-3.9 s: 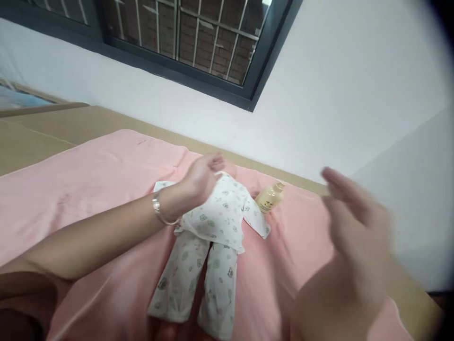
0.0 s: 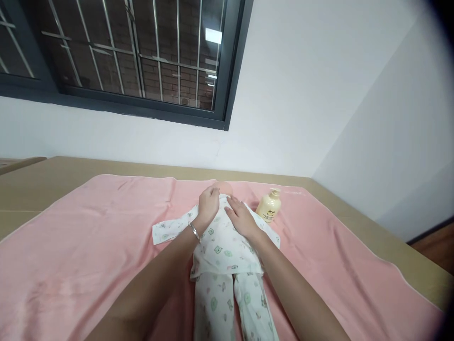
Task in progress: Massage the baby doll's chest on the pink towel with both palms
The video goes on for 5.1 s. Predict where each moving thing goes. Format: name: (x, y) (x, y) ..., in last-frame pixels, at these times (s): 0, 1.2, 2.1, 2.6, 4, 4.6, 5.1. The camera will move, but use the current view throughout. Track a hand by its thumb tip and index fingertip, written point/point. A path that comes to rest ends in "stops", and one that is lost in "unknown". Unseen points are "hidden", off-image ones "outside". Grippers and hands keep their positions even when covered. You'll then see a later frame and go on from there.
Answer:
left hand: (217, 189)/(221, 194) (217, 202)/(222, 203) (221, 209)/(224, 206) (221, 208)/(222, 204) stops

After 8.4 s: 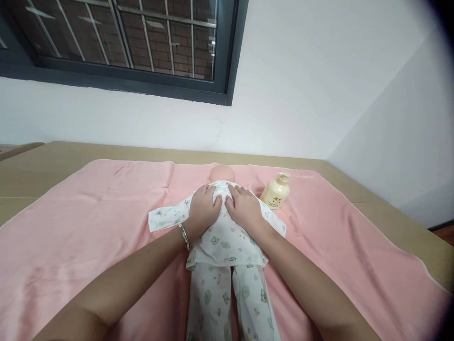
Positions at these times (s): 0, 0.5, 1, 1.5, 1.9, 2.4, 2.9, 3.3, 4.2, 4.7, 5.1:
left hand: (217, 195)/(218, 189) (217, 195)/(218, 189) (218, 195)/(220, 190) (218, 196)/(222, 189) (218, 196)/(221, 191) (218, 196)/(220, 196) (220, 196)/(225, 191) (218, 196)/(220, 198) (218, 196)/(218, 191) (218, 196)/(219, 191) (219, 196)/(222, 190)

